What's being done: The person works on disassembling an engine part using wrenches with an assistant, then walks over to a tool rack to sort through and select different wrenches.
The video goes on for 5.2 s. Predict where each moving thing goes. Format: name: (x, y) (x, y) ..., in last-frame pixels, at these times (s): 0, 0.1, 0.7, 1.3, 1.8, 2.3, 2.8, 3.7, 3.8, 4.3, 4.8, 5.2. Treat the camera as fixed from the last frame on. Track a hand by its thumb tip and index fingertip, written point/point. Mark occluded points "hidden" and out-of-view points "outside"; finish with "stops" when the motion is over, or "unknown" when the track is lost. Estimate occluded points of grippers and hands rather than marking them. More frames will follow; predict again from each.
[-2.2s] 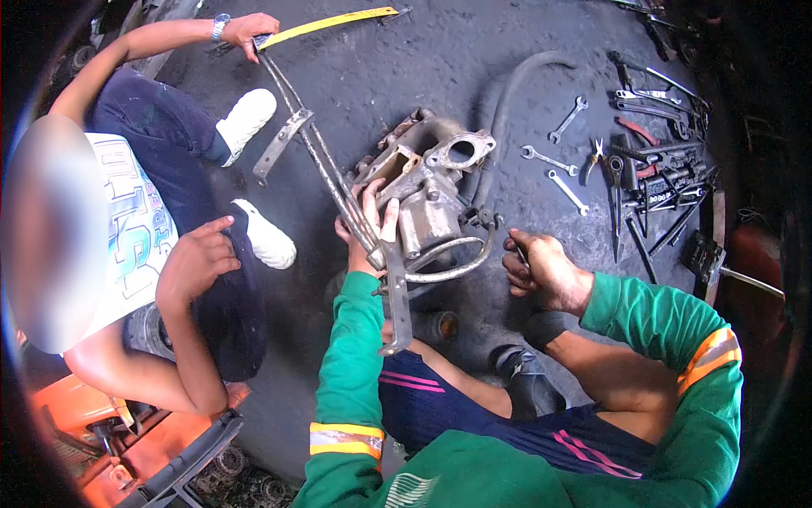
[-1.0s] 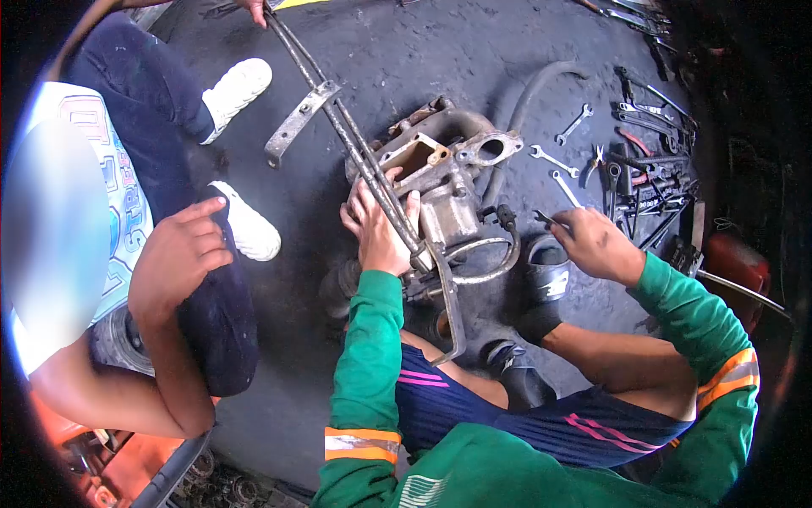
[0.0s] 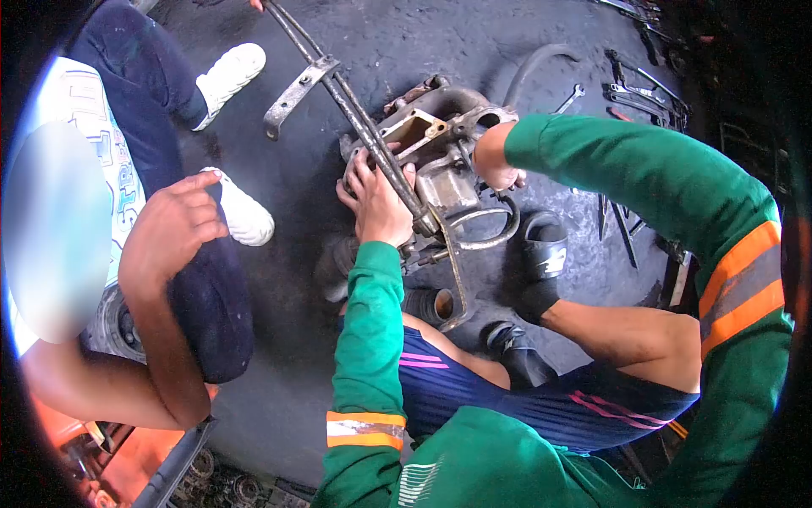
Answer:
small open-end wrench: (503, 179) (502, 179) (499, 181) (508, 191) (514, 200) (515, 206) (509, 182) (544, 196) (533, 187) (512, 171) (512, 171) (518, 178)
right hand: (516, 190)/(519, 177) (527, 177)/(518, 169) (512, 175)/(515, 171) (507, 207)/(510, 208) (515, 224)/(526, 213) (508, 208)/(507, 188) (499, 161)/(501, 155) (548, 203)/(551, 205) (538, 194)/(546, 187) (520, 175)/(532, 189) (516, 177)/(528, 177) (522, 167)/(522, 161)

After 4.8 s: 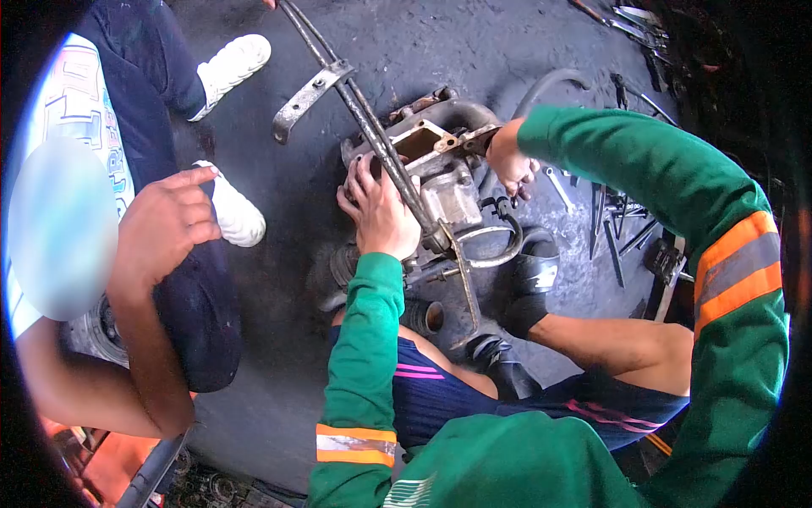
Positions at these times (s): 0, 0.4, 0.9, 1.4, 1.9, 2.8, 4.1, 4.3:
small open-end wrench: (515, 189) (522, 197) (511, 192) (492, 156) (500, 165) hidden (512, 203) (508, 203)
right hand: (519, 195)/(530, 196) (527, 186)/(527, 180) (516, 183)/(523, 181) (509, 195)/(512, 191) (514, 212)/(515, 198) (510, 212)/(519, 211) (500, 214)/(497, 189) (500, 207)/(494, 188)

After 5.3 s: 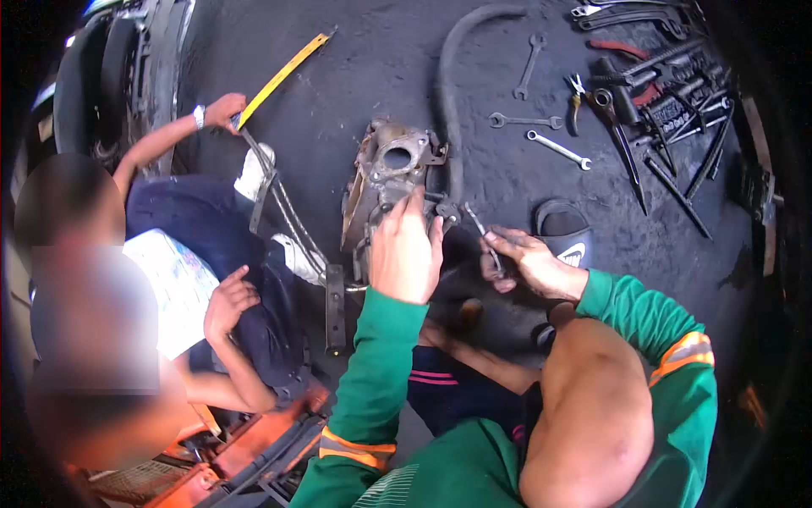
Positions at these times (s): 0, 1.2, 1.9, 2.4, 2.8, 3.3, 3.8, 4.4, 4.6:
small open-end wrench: (485, 237) (466, 240) (461, 228) (473, 225) (480, 206) (487, 186) (466, 241) stops
left hand: (435, 219)/(421, 190) (447, 205)/(446, 197) (452, 205)/(444, 200) (445, 213)/(442, 201) (454, 217)/(443, 199) (451, 219)/(440, 191) (442, 206)/(436, 194) (453, 208)/(443, 200) (452, 208)/(442, 201)
right hand: (488, 232)/(486, 251) (460, 204)/(453, 235) (463, 215)/(464, 238) (473, 235)/(479, 221) (477, 211)/(465, 192) (494, 193)/(485, 174) (468, 226)/(459, 245) (465, 223)/(454, 243) (447, 226)/(456, 255)

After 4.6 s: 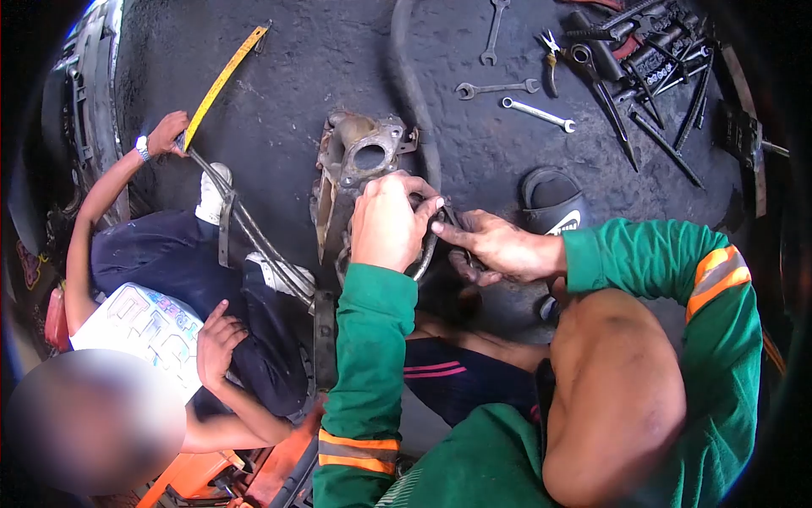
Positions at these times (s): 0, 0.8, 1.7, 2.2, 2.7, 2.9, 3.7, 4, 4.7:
small open-end wrench: (461, 239) (473, 215) (456, 157) (467, 174) (457, 216) (469, 215) (453, 240) (467, 228) (421, 270)
left hand: (437, 202)/(424, 196) (423, 201)/(415, 196) (444, 194)/(428, 175) (423, 192)/(419, 176) (424, 192)/(417, 182) (423, 192)/(417, 183) (429, 195)/(422, 190) stops
right hand: (436, 225)/(451, 253) (489, 232)/(468, 203) (461, 154)/(460, 134) (476, 175)/(463, 150) (468, 216)/(475, 242) (469, 217)/(469, 239) (454, 217)/(434, 249) (445, 205)/(436, 240) (425, 290)/(395, 269)

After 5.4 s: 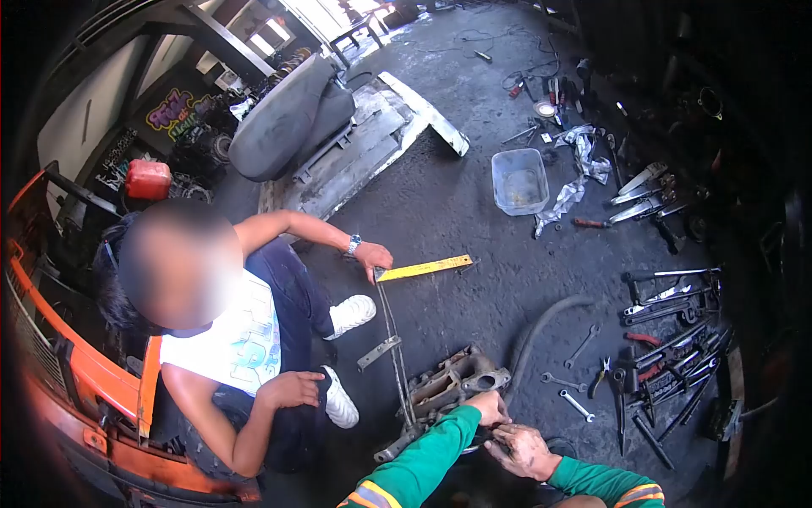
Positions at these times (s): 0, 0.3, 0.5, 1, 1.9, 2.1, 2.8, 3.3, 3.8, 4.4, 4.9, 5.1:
left hand: (509, 423)/(503, 420) (509, 428)/(503, 424) (512, 430)/(506, 425) (509, 422)/(507, 415) (513, 413)/(518, 409) (514, 412)/(518, 409) (516, 428)/(514, 413) (513, 432)/(507, 413) (507, 387)/(505, 381) (506, 358)/(508, 353) (504, 357)/(509, 348) (466, 432)/(483, 426)
right hand: (487, 449)/(494, 439) (492, 461)/(500, 450) (494, 462)/(501, 451) (500, 440)/(504, 446) (507, 433)/(512, 436) (510, 442)/(517, 443) (514, 446)/(521, 445) (518, 456)/(527, 453) (517, 451)/(522, 450) (509, 427)/(513, 417) (506, 423)/(510, 413) (514, 442)/(515, 430)

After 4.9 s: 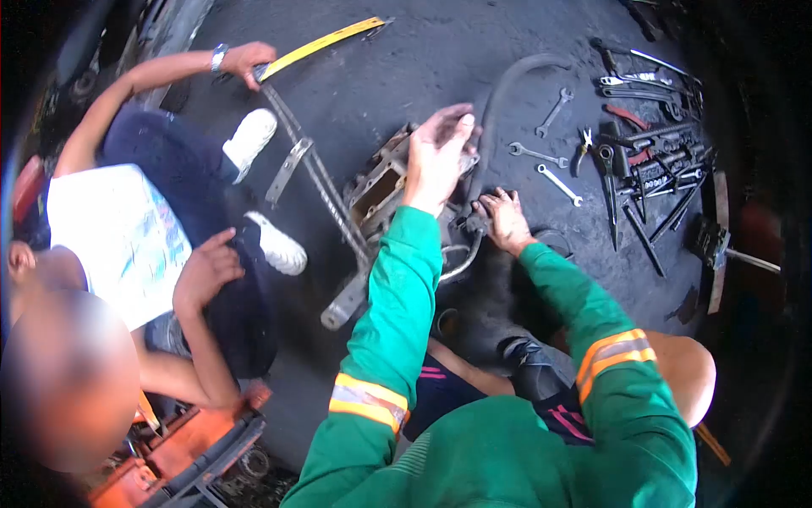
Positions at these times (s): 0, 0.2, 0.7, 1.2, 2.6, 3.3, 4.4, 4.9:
small open-end wrench: hidden hidden (516, 222) (475, 204) (459, 223) (460, 232) (502, 232) (482, 244)
left hand: (471, 122)/(473, 109) (461, 270)/(482, 247) (463, 239)/(467, 230) (457, 227)/(466, 240) (464, 232)/(479, 218) (466, 232)/(481, 221) (476, 233)/(486, 228) (476, 237)/(478, 233)
right hand: (479, 216)/(480, 202) (497, 240)/(493, 223) (525, 231)/(530, 217) (473, 201)/(480, 187) (465, 209)/(466, 205) (471, 242)/(477, 239) (503, 241)/(510, 235) (478, 240)/(487, 244)

